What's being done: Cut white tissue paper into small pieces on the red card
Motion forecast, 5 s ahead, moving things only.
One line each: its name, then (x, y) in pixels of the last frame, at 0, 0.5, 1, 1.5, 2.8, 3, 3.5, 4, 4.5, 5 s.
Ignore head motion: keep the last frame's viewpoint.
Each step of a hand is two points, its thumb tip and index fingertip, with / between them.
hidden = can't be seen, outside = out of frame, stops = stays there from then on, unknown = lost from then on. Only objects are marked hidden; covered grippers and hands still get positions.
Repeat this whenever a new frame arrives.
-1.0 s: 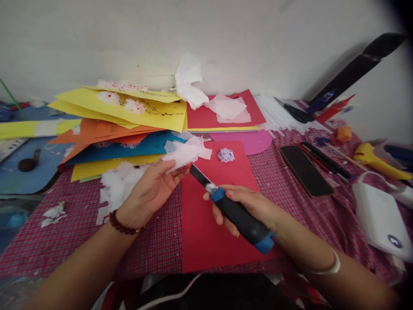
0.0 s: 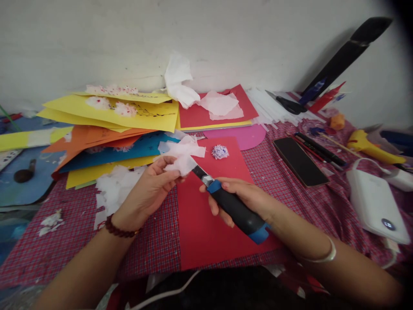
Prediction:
small white tissue piece: (183, 164) (191, 174) (188, 174) (185, 177) (201, 186) (205, 189) (212, 184) (214, 195) (217, 194) (209, 190)
left hand: (182, 171)/(176, 161) (190, 184)/(188, 182) (177, 168)/(180, 171) (192, 182)/(185, 189) (199, 191)/(197, 184) (203, 193)/(200, 192) (193, 182)/(192, 182) (210, 204)/(214, 204) (197, 195)/(219, 188) (210, 196)/(211, 197)
right hand: (220, 183)/(201, 189) (221, 182)/(202, 186) (221, 185)/(202, 188) (217, 191)/(199, 198) (211, 189)/(214, 189) (212, 189)/(220, 191) (215, 189)/(225, 184) (213, 188)/(218, 188) (217, 184)/(221, 183) (213, 189)/(213, 192)

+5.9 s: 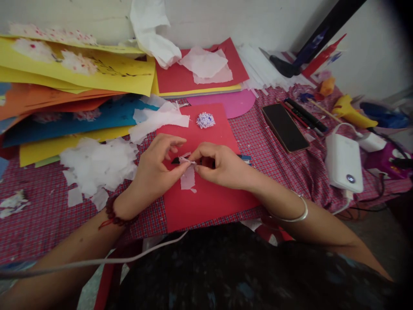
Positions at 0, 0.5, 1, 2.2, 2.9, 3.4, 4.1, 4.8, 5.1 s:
blue and black utility knife: (210, 160) (210, 160) (211, 152) (204, 169) (207, 166) (206, 165) (206, 169) (206, 172) (205, 173)
small white tissue piece: (187, 160) (187, 165) (132, 124) (146, 136) (153, 136) (155, 136) (158, 143) (153, 144) (156, 151)
left hand: (186, 161)/(186, 148) (195, 170)/(191, 165) (136, 123)/(136, 128) (152, 130)/(147, 134) (159, 137)/(160, 143) (162, 140)/(164, 152) (165, 147)/(162, 158) (161, 154)/(154, 158) (164, 160)/(161, 162)
right hand: (196, 167)/(190, 167) (197, 164)/(193, 166) (207, 160)/(203, 155) (196, 161)/(192, 164) (199, 156)/(192, 163) (200, 154)/(194, 162) (199, 159)/(190, 165) (199, 159)/(189, 170) (199, 162)/(187, 171)

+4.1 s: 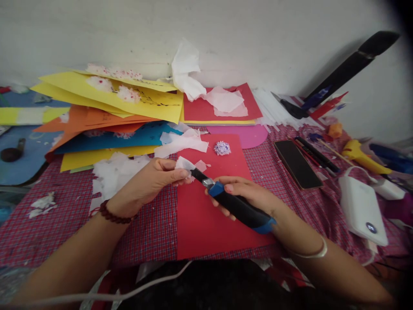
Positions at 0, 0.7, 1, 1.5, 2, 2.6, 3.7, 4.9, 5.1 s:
small white tissue piece: (185, 167) (181, 169) (182, 174) (185, 177) (190, 180) (191, 178) (189, 174) (191, 170) (188, 167)
left hand: (190, 172)/(185, 181) (187, 178)/(181, 181) (188, 184)/(185, 185) (190, 190)/(190, 184) (197, 190)/(191, 177) (202, 183)/(194, 190) (195, 173)/(188, 176) (194, 174)/(183, 176) (192, 171)/(178, 174)
right hand: (221, 188)/(209, 191) (222, 189)/(209, 196) (222, 192)/(207, 197) (218, 194)/(204, 198) (220, 191)/(205, 197) (214, 194)/(209, 196) (215, 192)/(210, 194) (214, 191)/(205, 191) (215, 191)/(206, 191)

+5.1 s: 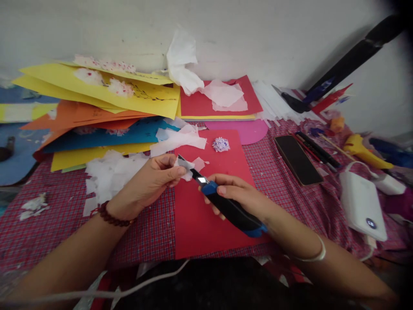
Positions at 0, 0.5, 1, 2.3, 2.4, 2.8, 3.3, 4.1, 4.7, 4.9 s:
blue and black utility knife: (221, 200) (219, 197) (218, 195) (238, 186) (234, 193) (224, 199) stops
small white tissue piece: (185, 165) (191, 174) (189, 167) (141, 173) hidden hidden hidden hidden hidden hidden
small white tissue strip: (196, 166) (196, 166) (196, 166) (196, 166) (196, 166) (204, 162) (216, 176) (217, 175) (215, 173) (213, 173)
left hand: (189, 170)/(174, 172) (195, 173)/(182, 177) (189, 163)/(183, 168) (157, 171)/(155, 171) (185, 177)/(181, 180) (195, 169)/(197, 175) (216, 178)/(212, 177) (219, 178)/(215, 179) (220, 176)/(220, 174) (217, 176)/(218, 174)
right hand: (213, 190)/(204, 190) (211, 188)/(204, 188) (211, 187)/(204, 187) (232, 191)/(224, 187) (232, 203)/(220, 196) (227, 205)/(221, 201) (221, 169)/(217, 157) (225, 165)/(226, 156) (216, 173)/(212, 169) (216, 173)/(210, 171)

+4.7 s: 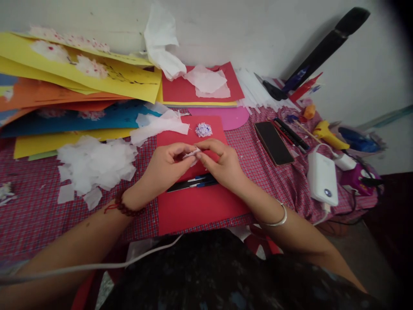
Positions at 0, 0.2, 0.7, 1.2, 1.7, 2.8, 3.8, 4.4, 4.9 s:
blue and black utility knife: (203, 181) (203, 181) (203, 181) (203, 181) (205, 180) (205, 160) (203, 172) (201, 173) (200, 175)
small white tissue strip: (193, 153) (192, 153) (198, 149) (194, 152) (164, 132) (162, 135) (160, 138) (159, 141) (165, 150)
left hand: (199, 156)/(200, 155) (196, 156)/(198, 155) (198, 156)/(193, 144) (199, 157)/(196, 149) (171, 134)/(163, 132) (163, 133)/(158, 130) (165, 138)/(161, 141) (165, 149)/(156, 151) (173, 158)/(170, 159)
right hand: (195, 153)/(192, 151) (195, 154)/(190, 152) (201, 144)/(201, 148) (198, 148)/(198, 152) (209, 186)/(205, 174) (200, 155)/(193, 161) (198, 166)/(188, 174) (197, 168)/(189, 176) (195, 170)/(187, 178)

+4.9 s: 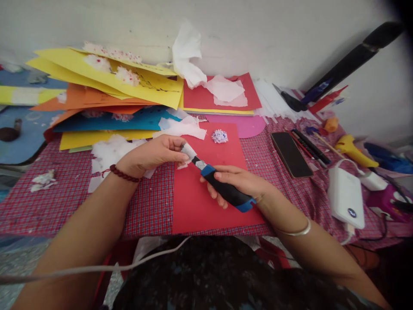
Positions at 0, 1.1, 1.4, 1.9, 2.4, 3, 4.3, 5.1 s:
blue and black utility knife: (217, 179) (219, 168) (218, 167) (218, 170) (215, 177) (213, 179) (213, 179) (212, 174)
small white tissue strip: (188, 152) (194, 142) (195, 140) (195, 141) (187, 152) (186, 153) (189, 157) (195, 151)
left hand: (192, 160)/(190, 161) (194, 143)/(192, 147) (195, 135)/(193, 145) (196, 145)/(190, 139) (189, 158)/(182, 163) (188, 158)/(182, 164) (186, 164)/(189, 165) (194, 156)/(195, 161)
right hand: (213, 173)/(203, 181) (214, 162)/(205, 168) (213, 162)/(205, 167) (215, 165)/(204, 169) (213, 171)/(201, 179) (209, 176)/(199, 180) (212, 173)/(200, 180) (207, 171)/(201, 174)

